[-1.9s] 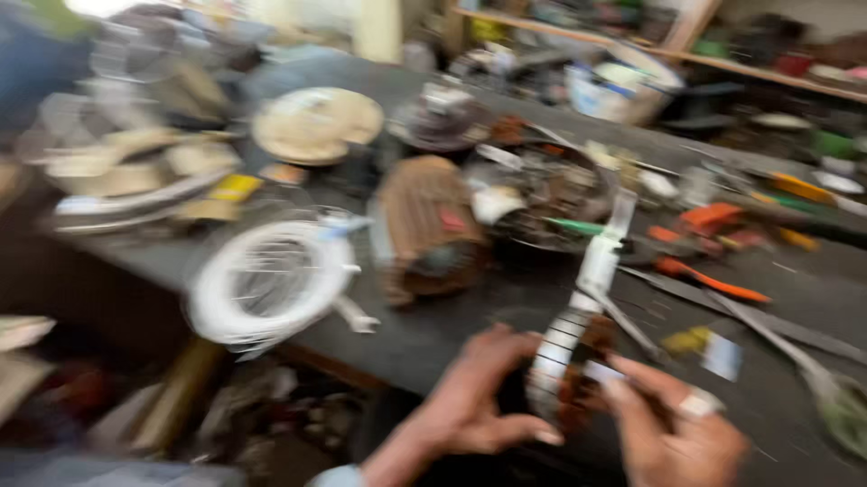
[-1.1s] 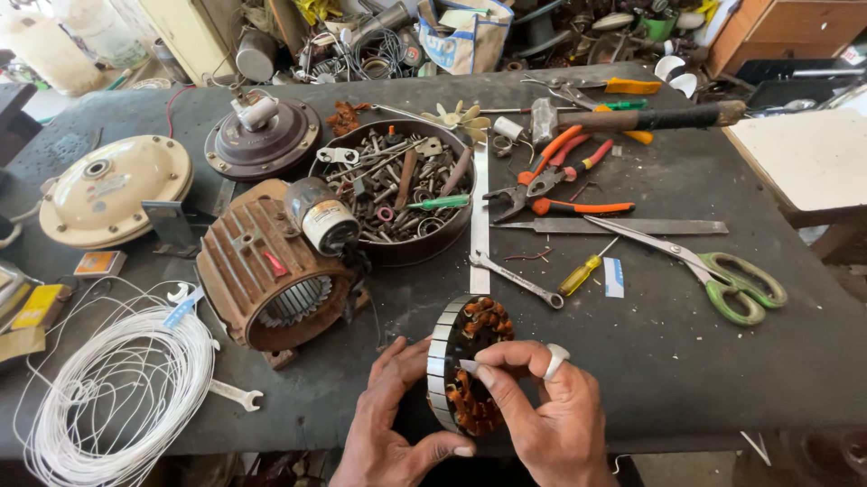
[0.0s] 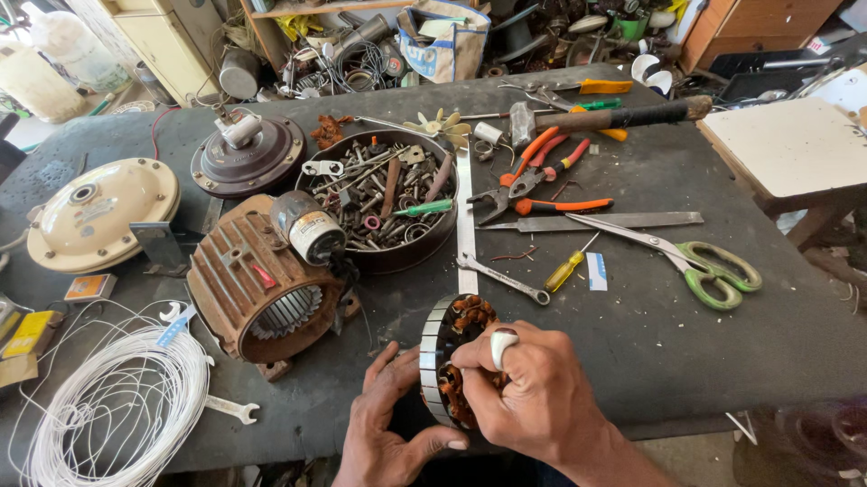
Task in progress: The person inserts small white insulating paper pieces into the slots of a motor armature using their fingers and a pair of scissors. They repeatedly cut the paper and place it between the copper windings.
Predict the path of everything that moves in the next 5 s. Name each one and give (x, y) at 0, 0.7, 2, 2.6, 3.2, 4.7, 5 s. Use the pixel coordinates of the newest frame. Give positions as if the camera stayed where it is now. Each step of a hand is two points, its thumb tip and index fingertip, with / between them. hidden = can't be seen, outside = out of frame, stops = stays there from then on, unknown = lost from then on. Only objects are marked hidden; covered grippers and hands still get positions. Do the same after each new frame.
motor armature with copper windings: (458, 361) (458, 370) (441, 369) (445, 351) (454, 365) (538, 390) (532, 383)
left hand: (468, 445)/(436, 359) (468, 454)/(435, 365) (448, 449)/(420, 357) (449, 428)/(425, 345) (457, 442)/(430, 357) outside/(534, 412) (542, 468)/(534, 413)
right hand: (468, 362)/(463, 358) (477, 373)/(466, 346) (455, 356)/(434, 355) (455, 335)/(439, 342) (454, 352)/(444, 360) (600, 406)/(585, 386) (583, 405)/(571, 388)

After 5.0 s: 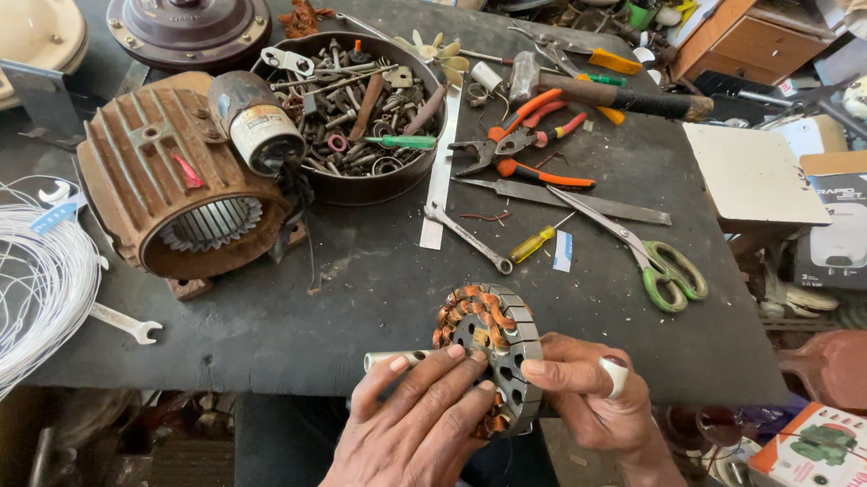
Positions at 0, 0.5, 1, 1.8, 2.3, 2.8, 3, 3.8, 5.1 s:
motor armature with copper windings: (488, 357) (483, 355) (473, 345) (444, 323) (446, 298) (434, 284) (430, 284) (446, 297) (416, 341)
small white insulating paper piece: hidden hidden hidden hidden hidden (450, 247) (448, 245) (479, 261) (417, 355)
left hand: (479, 437)/(485, 386) (476, 433)/(480, 384) (464, 435)/(458, 363) (435, 388)/(396, 299) (446, 362)/(409, 276) (403, 312)/(394, 271) (392, 302)/(389, 274) (444, 361)/(406, 283) (406, 435)/(376, 320)
right hand: (530, 384)/(529, 370) (523, 369)/(524, 359) (506, 355)/(496, 329) (458, 289)/(434, 250) (459, 280)/(452, 271) (464, 249)/(464, 240) (462, 248)/(464, 238) (491, 265)/(492, 256) (436, 371)/(434, 358)

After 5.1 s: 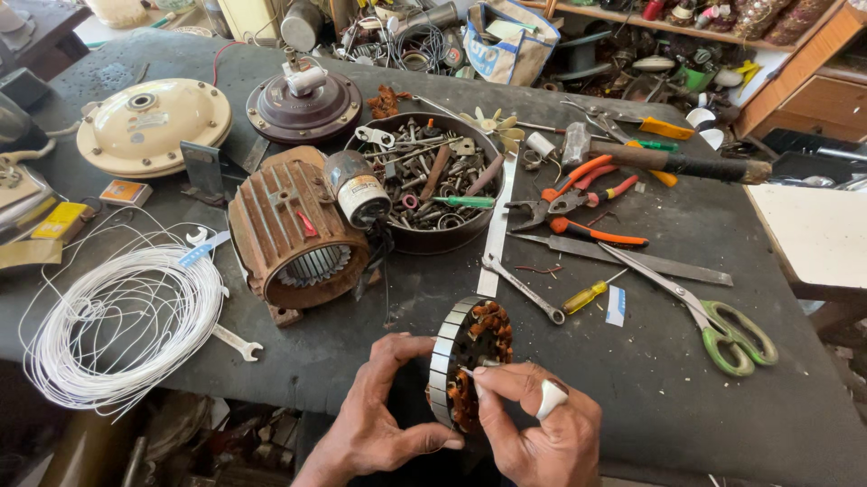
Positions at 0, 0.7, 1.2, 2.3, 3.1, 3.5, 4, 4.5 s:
small white insulating paper piece: (470, 373) (469, 370) (462, 373) (503, 359) (477, 359) (471, 361) (473, 370) (476, 369)
left hand: (458, 445)/(436, 343) (457, 445)/(434, 345) (463, 448)/(440, 346) (461, 444)/(436, 352) (469, 429)/(458, 360) (463, 432)/(455, 362) (461, 444)/(451, 367) (462, 447)/(452, 368)
right hand: (485, 389)/(485, 377) (486, 384)/(485, 373) (487, 386)/(480, 373) (517, 362)/(512, 351) (493, 367)/(488, 354) (489, 368)/(482, 361) (488, 377)/(480, 351) (491, 370)/(487, 362)

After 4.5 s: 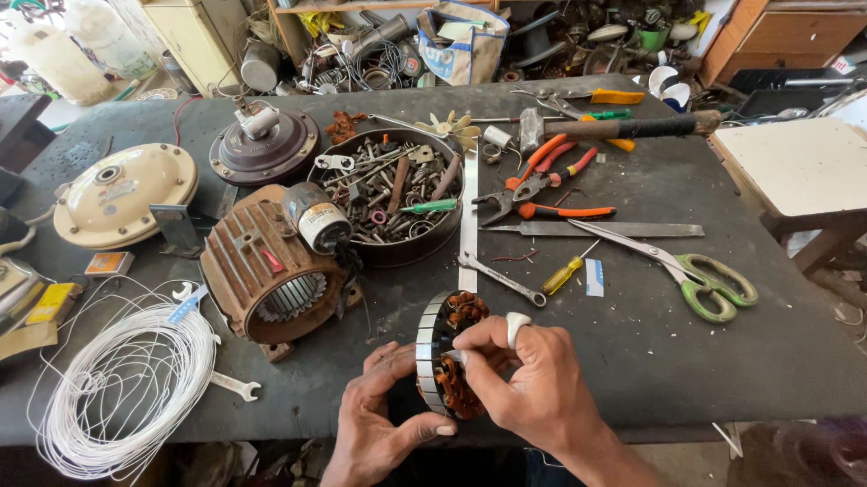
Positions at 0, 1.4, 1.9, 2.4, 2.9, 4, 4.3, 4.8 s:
motor armature with copper windings: (452, 354) (455, 342) (458, 333) (458, 337) (455, 334) (526, 360) (540, 374) (543, 396)
small white insulating paper piece: (454, 354) (451, 336) (450, 322) hidden hidden hidden hidden hidden
left hand: (457, 430)/(437, 360) (454, 410)/(436, 340) (457, 397)/(438, 331) (460, 399)/(443, 334) (451, 398)/(436, 331) (549, 448)/(522, 398) (545, 454)/(540, 446) (541, 465)/(537, 465)
right hand: (468, 353)/(464, 347) (468, 330)/(461, 331) (471, 319)/(461, 318) (468, 327)/(456, 323) (462, 323)/(457, 318) (599, 413)/(573, 358) (607, 439)/(594, 378) (591, 469)/(587, 404)

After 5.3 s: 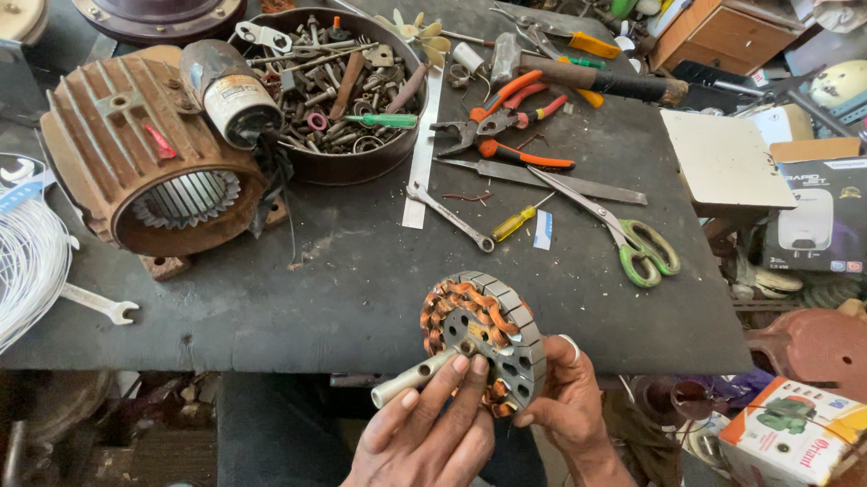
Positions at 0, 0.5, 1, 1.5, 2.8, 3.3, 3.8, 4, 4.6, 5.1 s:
motor armature with copper windings: (482, 342) (503, 335) (486, 318) (472, 293) (458, 255) (433, 299) (415, 311) (415, 316) (415, 323) (415, 307)
small white insulating paper piece: hidden hidden hidden hidden (466, 252) (428, 290) (423, 295) (421, 296) (414, 301) (436, 312)
left hand: (473, 422)/(474, 416) (505, 421)/(503, 404) (497, 382)/(467, 298) (439, 323)/(421, 260) (424, 303)/(410, 248) (404, 334)/(396, 271) (388, 347)/(384, 279) (384, 351)/(377, 279) (385, 352)/(382, 284) (379, 342)/(380, 276)
right hand: (519, 413)/(527, 350) (543, 388)/(549, 330) (515, 337)/(508, 278) (490, 257)/(481, 211) (476, 259)/(483, 242) (447, 300)/(447, 287) (417, 309)/(424, 306) (461, 302)/(462, 296) (422, 316)/(414, 293) (434, 322)/(435, 300)

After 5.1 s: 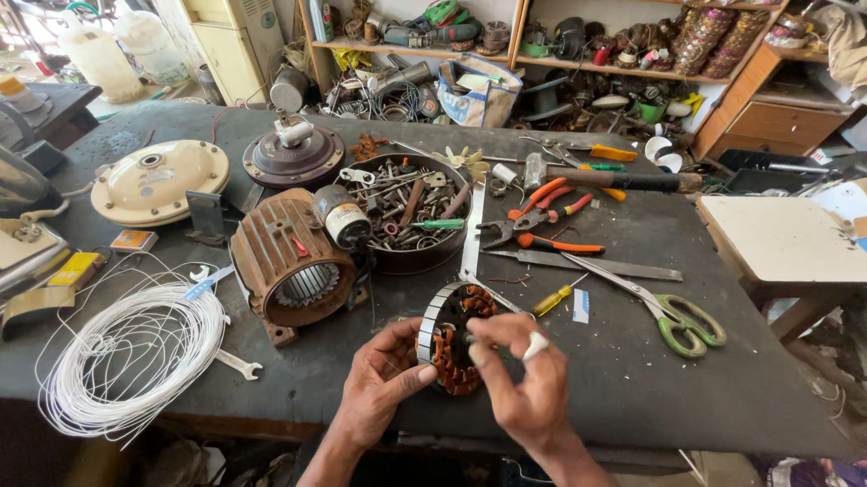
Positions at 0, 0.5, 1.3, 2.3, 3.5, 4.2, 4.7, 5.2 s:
motor armature with copper windings: (457, 338) (458, 326) (486, 319) stops
small white insulating paper piece: (471, 338) (503, 367) (550, 412) (588, 387) (642, 388) (591, 412) (616, 453) (607, 458)
green-handled scissors: (653, 303) (653, 303) (653, 303) (703, 405) (680, 446) (642, 368) stops
left hand: (431, 369)/(432, 324) (441, 361)/(436, 316) (467, 401)/(431, 381) (583, 385)/(578, 372) (636, 388)/(628, 375) (579, 410)/(575, 400) (605, 468)/(607, 440) (597, 471)/(600, 454)
right hand: (470, 346)/(470, 329) (465, 316)/(471, 311) (566, 411)/(571, 411) (744, 464)/(751, 447) outside/(710, 471) (610, 449)/(611, 391) (627, 470)/(626, 444) (616, 476)/(621, 453)

